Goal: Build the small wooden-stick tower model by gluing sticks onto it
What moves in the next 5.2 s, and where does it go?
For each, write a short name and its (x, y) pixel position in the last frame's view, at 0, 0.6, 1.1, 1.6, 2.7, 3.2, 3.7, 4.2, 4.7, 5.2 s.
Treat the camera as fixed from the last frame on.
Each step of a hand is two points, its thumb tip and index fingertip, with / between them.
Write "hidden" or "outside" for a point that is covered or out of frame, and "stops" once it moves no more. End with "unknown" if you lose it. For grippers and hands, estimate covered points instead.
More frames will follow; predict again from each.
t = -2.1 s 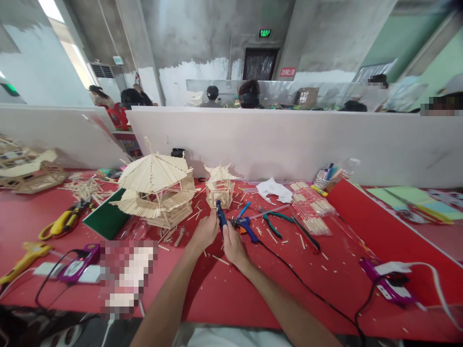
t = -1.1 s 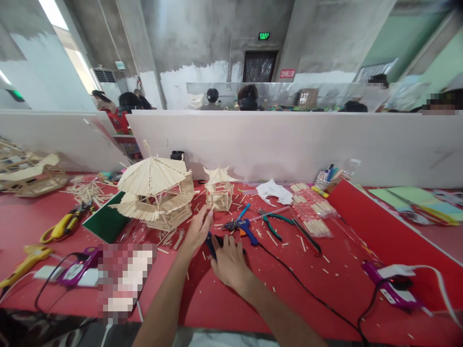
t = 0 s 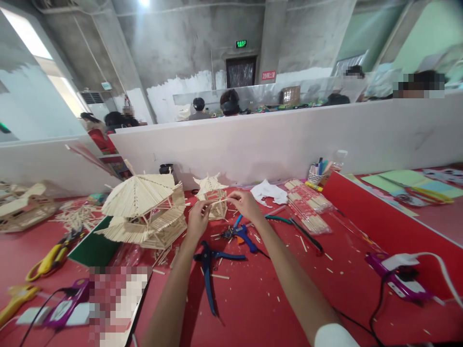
left hand: (210, 206)/(213, 204) (203, 208)/(203, 201) stops

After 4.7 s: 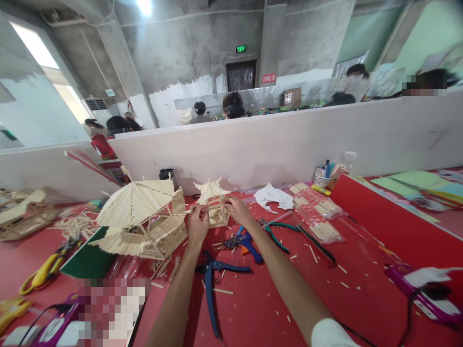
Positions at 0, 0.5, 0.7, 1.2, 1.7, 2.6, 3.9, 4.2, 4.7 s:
blue hot glue gun: (245, 242) (245, 242) (245, 242) (245, 242) (245, 242) (245, 242) (243, 228) (243, 229) (239, 233)
thin wooden stick: (215, 206) (214, 205) (214, 205) (201, 211) (216, 229) (215, 236) (215, 237) (221, 236) (222, 238)
left hand: (206, 211)/(207, 209) (205, 210)/(206, 210) (204, 209)/(205, 210) (205, 213)/(209, 212) (208, 231)/(211, 232) (206, 237)/(208, 240) (206, 238)/(211, 239) (220, 236)/(225, 224) (220, 238)/(224, 240)
right hand: (225, 204)/(221, 206) (231, 197)/(229, 199) (228, 201)/(227, 201) (240, 205)/(239, 205) (247, 238)/(259, 238) (252, 258)/(258, 250) (255, 242)/(255, 238) (256, 243)/(258, 237) (252, 246)/(256, 238)

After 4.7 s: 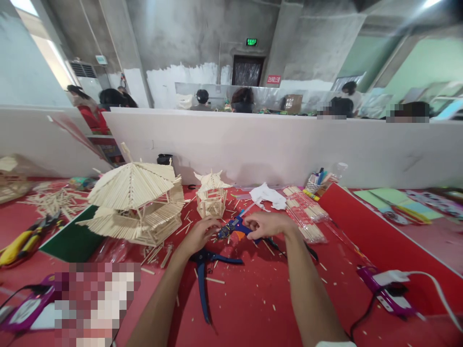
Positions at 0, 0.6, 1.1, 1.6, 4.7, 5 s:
blue hot glue gun: (237, 227) (250, 209) (235, 214) (235, 213) (244, 193) (265, 179)
left hand: (218, 229)/(221, 232) (221, 238)/(223, 238) (228, 224)/(227, 227) (226, 225)/(225, 226) unknown
right hand: (248, 240)/(252, 233) (256, 224)/(258, 222) (244, 228)/(252, 224) (244, 227)/(251, 223) (250, 190)/(242, 205) (259, 184)/(254, 189)

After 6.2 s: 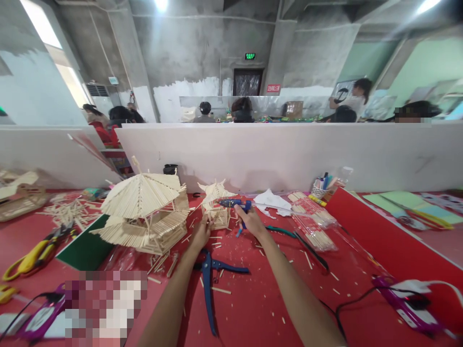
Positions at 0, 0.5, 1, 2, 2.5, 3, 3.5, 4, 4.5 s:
blue hot glue gun: (239, 204) (244, 201) (248, 198) (280, 205) (275, 204) (262, 214) (266, 216) stops
left hand: (212, 222)/(213, 222) (212, 222)/(213, 222) (211, 223)/(211, 221) (211, 236)/(216, 237) (212, 242)/(213, 244) (211, 238)/(213, 240) (216, 230)/(219, 231) (218, 228)/(219, 230) (211, 222)/(211, 222)
right hand: (235, 206)/(238, 218) (240, 202)/(239, 213) (252, 194)/(239, 203) (278, 214)/(276, 209) (274, 213)/(272, 209) (263, 222)/(263, 219) (248, 225)/(242, 217) (226, 226)/(224, 224) (225, 221)/(222, 223)

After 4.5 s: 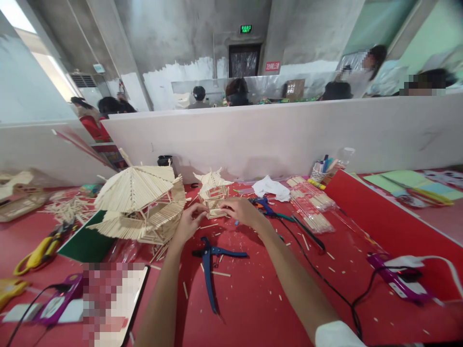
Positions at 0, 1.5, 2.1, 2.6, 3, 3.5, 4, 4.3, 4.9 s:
thin wooden stick: (213, 212) hidden hidden hidden (216, 200) stops
left hand: (207, 212)/(208, 212) (191, 228)/(195, 230) (204, 228)/(206, 223) unknown
right hand: (221, 210)/(219, 212) (220, 236)/(219, 236) (223, 224)/(220, 222) (223, 218)/(220, 220) (228, 199)/(225, 201) (225, 197)/(222, 196) stops

